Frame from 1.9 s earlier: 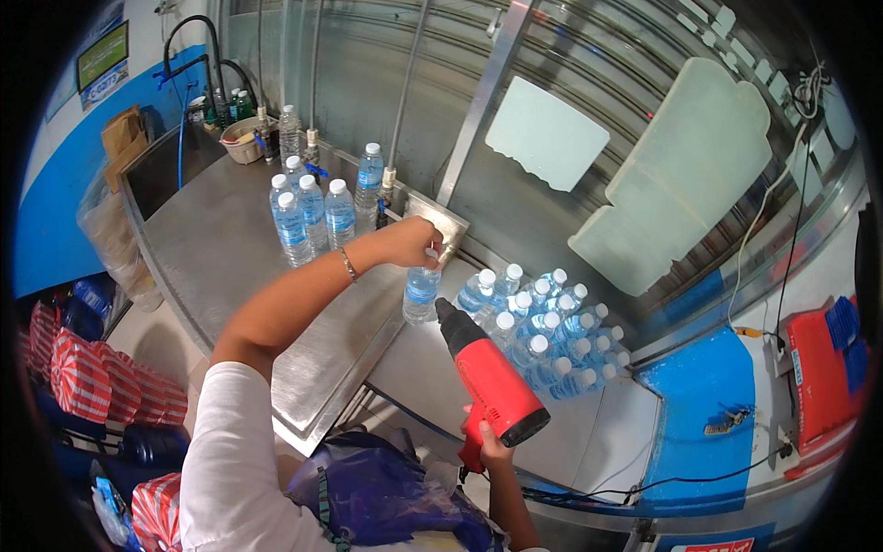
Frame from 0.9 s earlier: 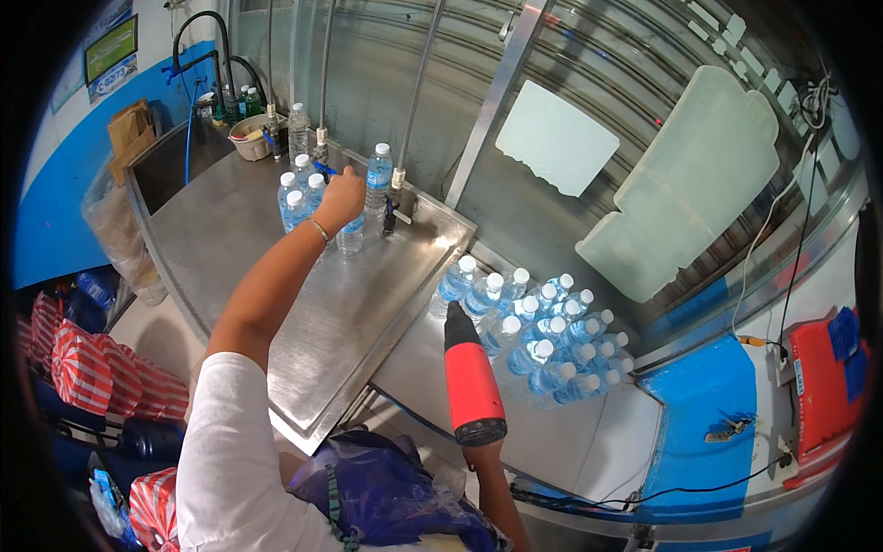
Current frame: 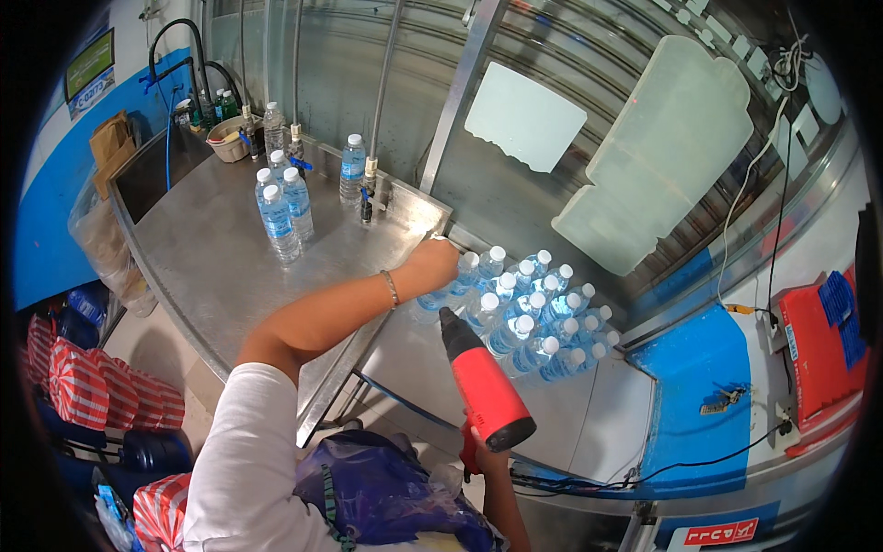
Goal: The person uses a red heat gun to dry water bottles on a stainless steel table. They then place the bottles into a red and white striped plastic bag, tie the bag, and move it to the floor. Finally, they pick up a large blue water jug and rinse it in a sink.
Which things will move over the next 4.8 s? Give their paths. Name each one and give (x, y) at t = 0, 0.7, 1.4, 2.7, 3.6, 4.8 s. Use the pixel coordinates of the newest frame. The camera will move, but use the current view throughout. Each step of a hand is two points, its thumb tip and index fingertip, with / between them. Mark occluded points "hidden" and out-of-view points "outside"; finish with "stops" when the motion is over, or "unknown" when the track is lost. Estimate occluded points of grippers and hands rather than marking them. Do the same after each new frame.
red heat gun: (484, 388) (462, 387) (491, 398) (467, 412) (577, 468) (527, 452)
water bottle with blue label: (279, 224) (282, 235) (403, 315) (408, 306) stops
water bottle with blue label: (297, 203) (297, 203) (297, 203) (296, 209) (497, 373) (512, 372)
water bottle with blue label: (265, 188) (265, 188) (265, 188) (271, 222) (468, 372) (457, 363)
left hand: (456, 276)/(443, 267) (283, 200)/(281, 192) (413, 292)/(409, 277) (297, 189)/(294, 173) (492, 358)/(487, 332) (512, 338)/(506, 322)
right hand: (465, 431)/(469, 415) (447, 428)/(454, 413) (480, 442)/(478, 421) (444, 453)/(445, 443) (548, 495)/(552, 483) (504, 485)/(514, 474)

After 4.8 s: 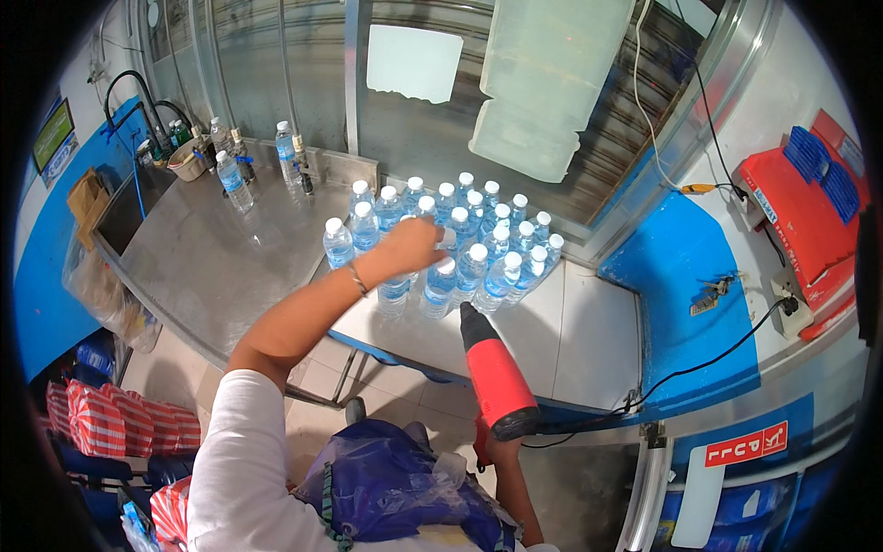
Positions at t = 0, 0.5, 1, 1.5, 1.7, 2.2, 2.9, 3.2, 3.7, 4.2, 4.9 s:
red heat gun: (497, 379) (468, 362) (467, 379) (476, 388) (471, 392) (402, 346) (403, 340) (443, 362) (412, 368) (397, 364) (576, 351)
water bottle with blue label: (395, 291) (391, 276) (403, 285) (435, 291) (404, 278) stops
water bottle with blue label: (233, 181) (233, 181) (233, 181) (233, 181) (233, 181) (242, 192) (304, 263) (357, 275) (374, 259) stops
left hand: (442, 257)/(435, 243) (383, 272)/(407, 264) (429, 263)/(423, 239) (464, 278)/(447, 263) (415, 212)/(405, 204) (230, 175)/(234, 149) (289, 241)/(299, 227) (361, 257)/(349, 244) (376, 218)/(354, 220) (266, 278)/(270, 280) (353, 315)/(351, 310)
right hand: (479, 419)/(488, 406) (461, 406)/(464, 388) (458, 422)/(461, 408) (459, 433)/(465, 427) (451, 437)/(456, 431) (401, 392)/(398, 383) (404, 390)/(400, 367) (437, 413)/(436, 392) (414, 411)/(425, 372) (407, 408)/(415, 360) (570, 380)/(589, 359)

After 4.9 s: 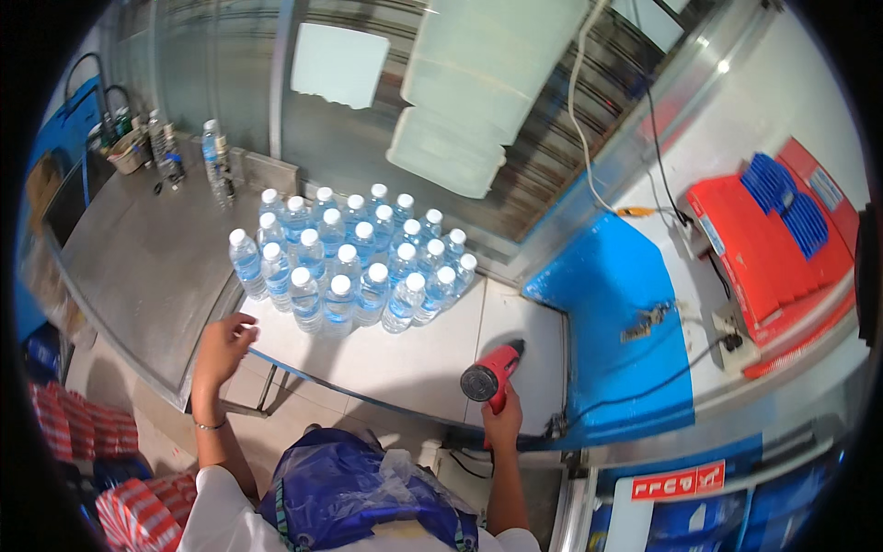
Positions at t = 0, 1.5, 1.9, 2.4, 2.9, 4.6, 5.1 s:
red heat gun: (493, 374) hidden hidden hidden hidden (536, 344) (536, 344)
red and white striped plastic bag: hidden hidden hidden hidden hidden (90, 245) (64, 252)
right hand: (485, 404)/(507, 383) (109, 467)/(100, 466) (61, 410)/(57, 413) unknown

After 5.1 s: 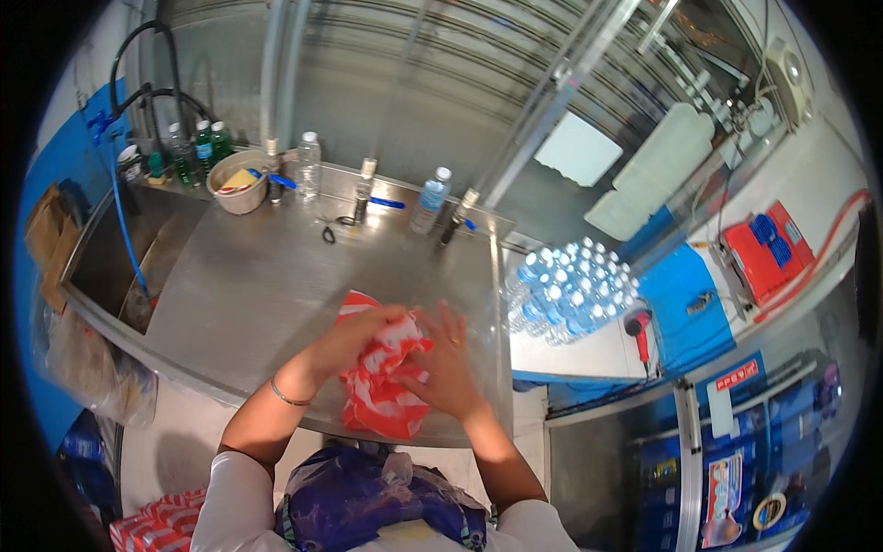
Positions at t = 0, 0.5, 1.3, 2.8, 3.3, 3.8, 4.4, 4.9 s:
red and white striped plastic bag: (384, 370) (546, 351) (644, 370) (646, 348) (678, 341) (628, 343) (612, 347) (620, 347)
pair of water bottles with blue labels: hidden hidden (637, 305) (640, 308) (642, 331) (634, 321) stops
pair of water bottles with blue labels: hidden hidden hidden (678, 293) (678, 293) (678, 293) (660, 287) (643, 285)
left hand: (382, 329)/(395, 323) (482, 331)/(474, 298) (592, 353)/(595, 343) (611, 364)/(596, 340) (647, 358)/(638, 329) (636, 372)/(626, 371) (595, 366)/(581, 358) (598, 358)/(592, 346)
right hand: (410, 369)/(420, 329) (558, 368)/(591, 334) (645, 415)/(642, 408) (638, 304)/(641, 291) (642, 333)/(647, 322) (632, 315)/(638, 307) (630, 291)/(631, 279) (625, 264)/(626, 256)

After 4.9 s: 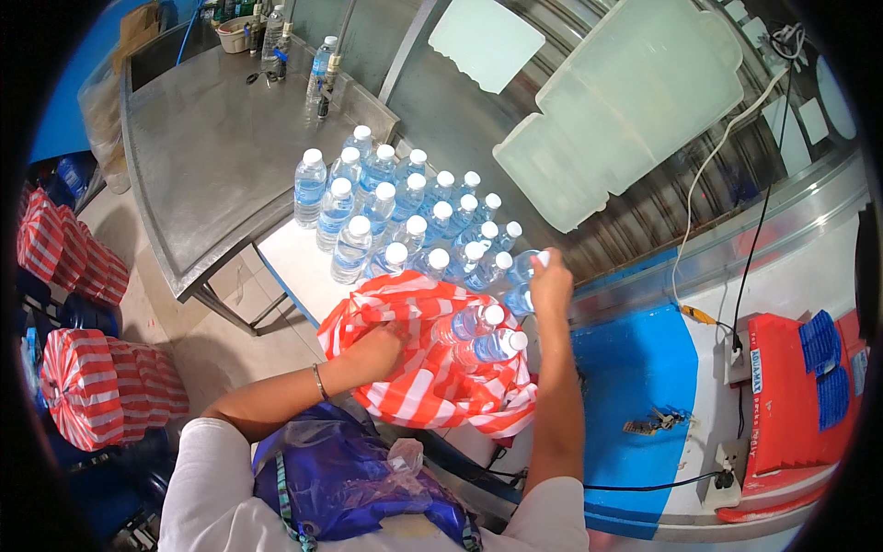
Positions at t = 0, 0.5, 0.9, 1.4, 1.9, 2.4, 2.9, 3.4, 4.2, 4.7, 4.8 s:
water bottle with blue label: (388, 262) (388, 262) (388, 262) (388, 262) (388, 262) (388, 262) (388, 262) (377, 270) (393, 240) (462, 325) (440, 338)
pair of water bottles with blue labels: (523, 284) (483, 334) (425, 315) (435, 315) (435, 315) (435, 315) (435, 315) (435, 315) (435, 315) hidden hidden
pair of water bottles with blue labels: (480, 266) (480, 266) (480, 266) (474, 264) (553, 341) (478, 360) (463, 361) (463, 361) (463, 361) hidden hidden
water bottle with blue label: (378, 208) (378, 208) (378, 208) (378, 208) (378, 208) (378, 208) (378, 208) (378, 208) (445, 231) (481, 377) (457, 383)
left hand: (401, 361)/(409, 341) (383, 357)/(394, 339) (391, 361)/(404, 346) (394, 368)/(398, 353) (466, 422)/(462, 398) (453, 420)/(467, 393) (424, 401)/(419, 390) (390, 397)/(386, 392) (376, 380)/(396, 382) (377, 381)/(386, 372) (364, 386)/(370, 377)
right hand: (535, 258)/(548, 252) (504, 318)/(516, 295) (429, 309)/(434, 281) (469, 260)/(482, 243) (593, 340)/(613, 333) (492, 350)/(504, 339) (407, 236)/(414, 211) (397, 269)/(391, 239) (424, 246)/(426, 201) (490, 342)/(517, 301) (457, 350)/(478, 317)

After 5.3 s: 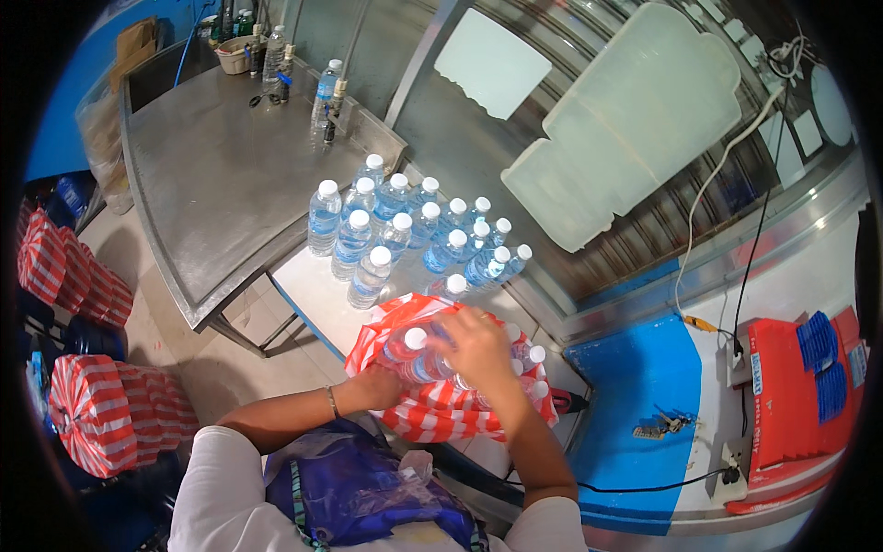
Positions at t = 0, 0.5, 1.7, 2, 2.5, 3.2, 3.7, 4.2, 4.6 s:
red and white striped plastic bag: (441, 379) (432, 374) (446, 364) (438, 362) (440, 367) (444, 370) (458, 369) (439, 363) (443, 368)
water bottle with blue label: (370, 277) (370, 277) (370, 277) (370, 277) (370, 277) (370, 277) (370, 277) (363, 276) (389, 264)
water bottle with blue label: (352, 243) (352, 243) (352, 243) (352, 243) (352, 243) (352, 243) (352, 243) (348, 244) (422, 236)
pair of water bottles with blue labels: (447, 269) (445, 265) (483, 379) (492, 381) (492, 381) (492, 381) hidden hidden hidden
water bottle with blue label: hidden hidden (468, 244) (468, 244) (466, 251) (405, 380) (442, 369) stops
left hand: (400, 400)/(414, 389) (401, 403)/(401, 395) (443, 425)/(467, 415) (444, 420)/(467, 411) (410, 434)/(416, 397) (388, 434)/(386, 428) (409, 400)/(407, 397) (399, 413)/(405, 400) (425, 429)/(437, 396)
right hand: (427, 337)/(442, 309) (444, 244)/(466, 230) (480, 384)/(490, 363) (498, 280)/(504, 265) (475, 238)/(492, 229) (411, 388)/(426, 364) (380, 269)/(386, 236) (379, 270)/(365, 240) (416, 275)/(428, 238)

